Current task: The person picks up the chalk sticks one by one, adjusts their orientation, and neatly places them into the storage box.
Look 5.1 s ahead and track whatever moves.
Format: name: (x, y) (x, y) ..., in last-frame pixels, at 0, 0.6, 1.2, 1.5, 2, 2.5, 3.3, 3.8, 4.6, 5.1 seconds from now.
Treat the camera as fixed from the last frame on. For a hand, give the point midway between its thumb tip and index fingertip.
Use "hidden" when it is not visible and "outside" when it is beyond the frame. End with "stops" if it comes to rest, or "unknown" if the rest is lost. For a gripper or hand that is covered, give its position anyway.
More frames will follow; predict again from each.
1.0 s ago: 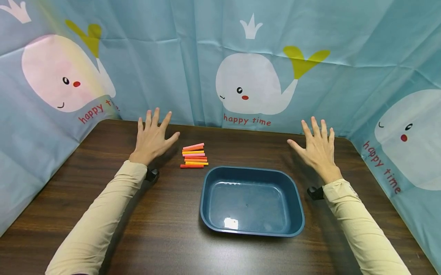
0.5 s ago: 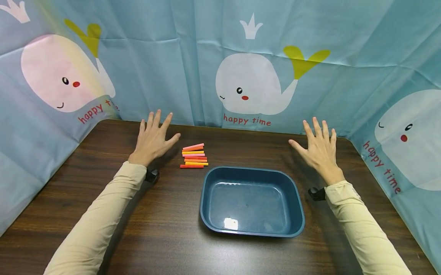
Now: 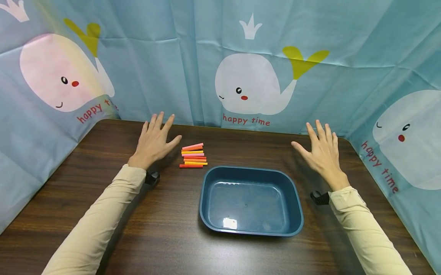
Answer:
left hand: (171, 126) (173, 130) (176, 135) (177, 137) (179, 144) (181, 152) (185, 162) (184, 168) (186, 172) (185, 172)
right hand: (298, 133) (302, 137) (303, 144) (302, 149) (297, 160) (292, 169) (285, 181) (277, 189) stops

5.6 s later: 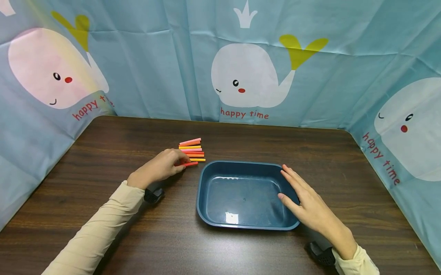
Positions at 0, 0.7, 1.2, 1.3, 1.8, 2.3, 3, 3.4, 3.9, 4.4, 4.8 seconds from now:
red chalk stick: (188, 164) (191, 159) (197, 157) (198, 157) (206, 157) (219, 162) (233, 172) (242, 177) (251, 180) (259, 184) (265, 186)
left hand: (182, 167) (185, 162) (190, 158) (191, 158) (201, 160) (213, 164) (231, 173) (241, 178) (251, 181) (259, 183) (264, 185)

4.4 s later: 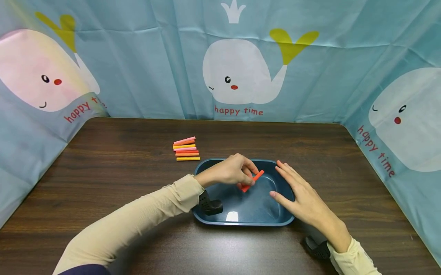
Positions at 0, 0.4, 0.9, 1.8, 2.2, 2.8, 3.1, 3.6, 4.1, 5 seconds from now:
red chalk stick: (253, 181) (258, 183) (264, 186) (273, 194) stops
left hand: (253, 181) (258, 183) (264, 186) (268, 191) (268, 189) (263, 184) (258, 181) (253, 176) (244, 168) (219, 149)

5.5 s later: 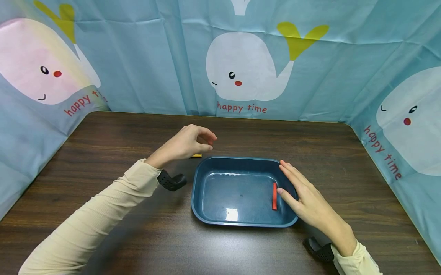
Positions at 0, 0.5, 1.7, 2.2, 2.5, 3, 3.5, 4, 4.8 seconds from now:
red chalk stick: (190, 149) (190, 149) (190, 149) (190, 149) (190, 149) (190, 149) (191, 147) (192, 145) (200, 146)
left hand: (209, 145) (198, 143) (188, 148) (187, 149) (187, 150) (187, 150) (189, 148) (190, 146) (199, 148)

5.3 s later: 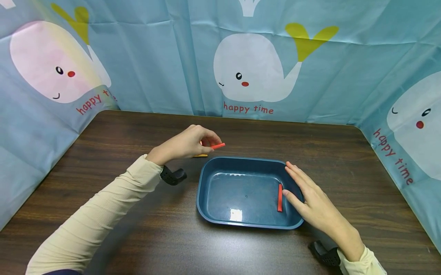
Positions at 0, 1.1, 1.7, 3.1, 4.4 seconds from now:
red chalk stick: (214, 147) (228, 161) (239, 168) (258, 179) (269, 191)
left hand: (212, 149) (230, 161) (240, 167) (260, 179) (270, 187)

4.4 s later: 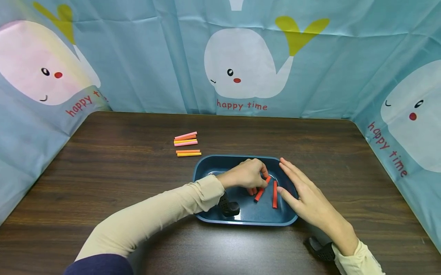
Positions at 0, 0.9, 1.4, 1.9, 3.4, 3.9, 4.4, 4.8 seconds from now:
red chalk stick: (263, 189) (271, 193) stops
left hand: (264, 184) (266, 181) (260, 173) (255, 170) (220, 148) (202, 143) (193, 147) (190, 152)

